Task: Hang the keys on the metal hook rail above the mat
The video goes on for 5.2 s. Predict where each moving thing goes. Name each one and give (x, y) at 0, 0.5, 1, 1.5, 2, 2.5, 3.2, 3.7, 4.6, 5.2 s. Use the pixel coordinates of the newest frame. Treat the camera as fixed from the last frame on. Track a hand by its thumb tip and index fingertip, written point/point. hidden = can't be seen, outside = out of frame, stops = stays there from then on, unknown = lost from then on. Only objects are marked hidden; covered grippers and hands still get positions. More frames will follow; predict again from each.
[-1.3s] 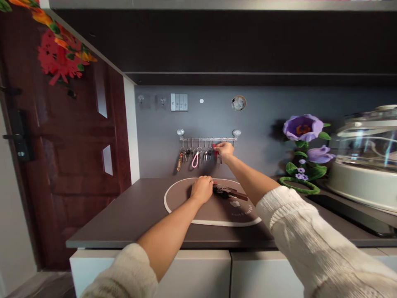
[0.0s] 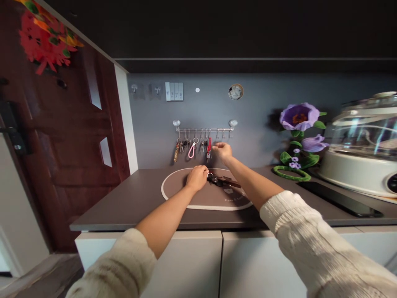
black-headed keys on ring: (212, 178) (212, 178) (212, 178) (212, 179) (211, 178) (210, 176) (212, 173) (213, 173) (221, 155) (219, 143)
right hand: (212, 147)/(215, 145) (217, 162)/(218, 159) (220, 173)/(216, 170) (219, 173)/(215, 171) (219, 173)/(216, 170) (216, 170)/(214, 170) (212, 168)/(213, 169) (214, 166)/(215, 168) (225, 149)/(227, 151) (221, 138)/(221, 139)

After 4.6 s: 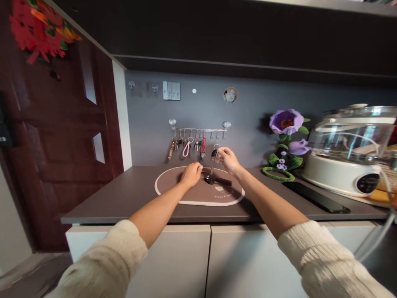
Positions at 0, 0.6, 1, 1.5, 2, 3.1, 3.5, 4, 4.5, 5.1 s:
black-headed keys on ring: (214, 154) (212, 143) (211, 143) stops
black keys with brown leather strap: (216, 180) (216, 180) (216, 180) (216, 180) (216, 180) (210, 181) (208, 180) (208, 178) (207, 177) (212, 173)
left hand: (201, 166)/(202, 170) (202, 168)/(202, 172) (202, 167)/(202, 171) (202, 167)/(202, 171) (203, 169)/(204, 172) (202, 176)/(205, 177) (203, 172)/(205, 173) (204, 167)/(205, 168) (204, 166)/(204, 167) (203, 169)/(204, 173)
right hand: (218, 148)/(219, 151) (215, 138)/(215, 139) (214, 140)/(213, 141) (213, 144)/(213, 145) (214, 147)/(213, 147) (216, 172)/(211, 170) (213, 172)/(209, 170) (208, 168)/(207, 170) (208, 170)/(207, 170) (213, 164)/(211, 165)

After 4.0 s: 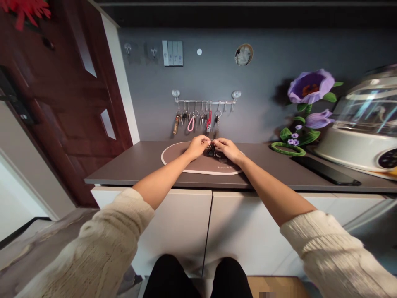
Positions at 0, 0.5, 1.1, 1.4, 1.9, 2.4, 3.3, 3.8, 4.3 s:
black keys with brown leather strap: (212, 150) (211, 149) (217, 145) (220, 140) (228, 126) (226, 121) (225, 124) stops
left hand: (210, 141)/(210, 142) (210, 139)/(210, 140) (209, 143)/(210, 147) (210, 145)/(210, 148) (210, 147)/(210, 151) (210, 146)/(210, 151) (208, 145)/(209, 149) (205, 143)/(206, 147) (200, 141)/(201, 143)
right hand: (213, 141)/(212, 144) (214, 143)/(213, 144) (219, 137)/(217, 139) (225, 131)/(224, 134) (230, 114)/(231, 117) (229, 112)/(229, 112) (227, 116)/(227, 117) (231, 116)/(231, 117) (219, 131)/(217, 129)

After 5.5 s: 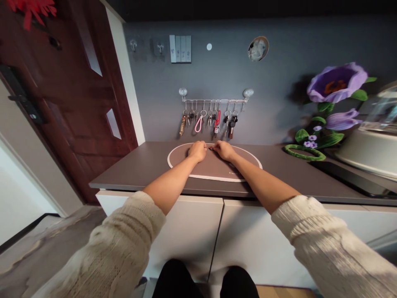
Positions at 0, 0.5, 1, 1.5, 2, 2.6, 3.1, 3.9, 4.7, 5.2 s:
key with red-brown tag: (211, 147) (211, 146) (215, 145) (213, 143) (217, 141) (241, 125) (248, 116) (244, 119) stops
left hand: (205, 148)/(206, 148) (205, 145)/(209, 147) (212, 143)/(214, 145) (211, 138)/(212, 139) (213, 139)/(214, 140) (214, 150)/(215, 152) (215, 150)/(216, 153) (218, 146)/(217, 138) (198, 171)/(184, 134) (191, 133)/(178, 118)
right hand: (214, 148)/(214, 148) (216, 146)/(214, 146) (216, 142)/(213, 142) (215, 139)/(215, 140) (218, 137)/(219, 139) (242, 121)/(242, 121) (247, 114)/(246, 112) (245, 123)/(248, 119) (228, 167)/(236, 137) (239, 128)/(250, 119)

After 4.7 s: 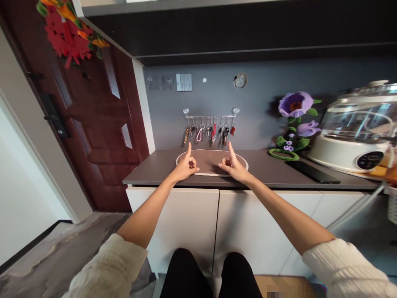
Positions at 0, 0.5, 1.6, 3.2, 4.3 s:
keys with red strap: (213, 132) (213, 132) (213, 132) (217, 117) hidden
black keys with brown leather strap: (225, 134) (225, 134) (229, 128) (223, 158) (223, 158)
key with red-brown tag: (233, 131) (233, 131) (236, 126) (213, 150) (213, 150)
keys with wooden pendant: (187, 136) (187, 136) (189, 128) (187, 157) hidden
keys with pink loop: (199, 135) (199, 135) (199, 130) (203, 162) (199, 161)
small bunch of silver and black keys: (208, 131) (208, 131) (208, 131) (211, 121) hidden
left hand: (199, 169)/(189, 144) (193, 142)/(182, 131) (200, 124)/(193, 123) (209, 164)/(209, 157) (190, 134)/(189, 151)
right hand: (220, 165)/(226, 144) (229, 137)/(238, 130) (223, 126)/(237, 121) (212, 116)/(212, 116) (223, 132)/(224, 150)

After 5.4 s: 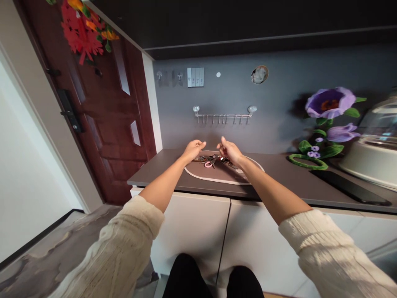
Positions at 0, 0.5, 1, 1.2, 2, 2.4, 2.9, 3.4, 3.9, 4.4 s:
keys with wooden pendant: hidden hidden hidden hidden (206, 155) (207, 154) (209, 154) (207, 151) (200, 134) hidden
left hand: (207, 142)/(203, 148) (206, 155)/(207, 157) (207, 159)/(207, 160) (207, 158)/(207, 158) (204, 150)/(205, 150) (205, 149)/(206, 149) (207, 147)/(207, 150) (206, 145)/(207, 149) (194, 142)/(196, 142) (192, 142)/(195, 143)
right hand: (223, 136)/(219, 148) (217, 149)/(214, 148) (216, 152)/(212, 152) (216, 152)/(212, 152) (211, 152)/(209, 152) (212, 150)/(211, 153) (213, 147)/(213, 150) (210, 148)/(212, 150) (204, 128)/(206, 131) unknown

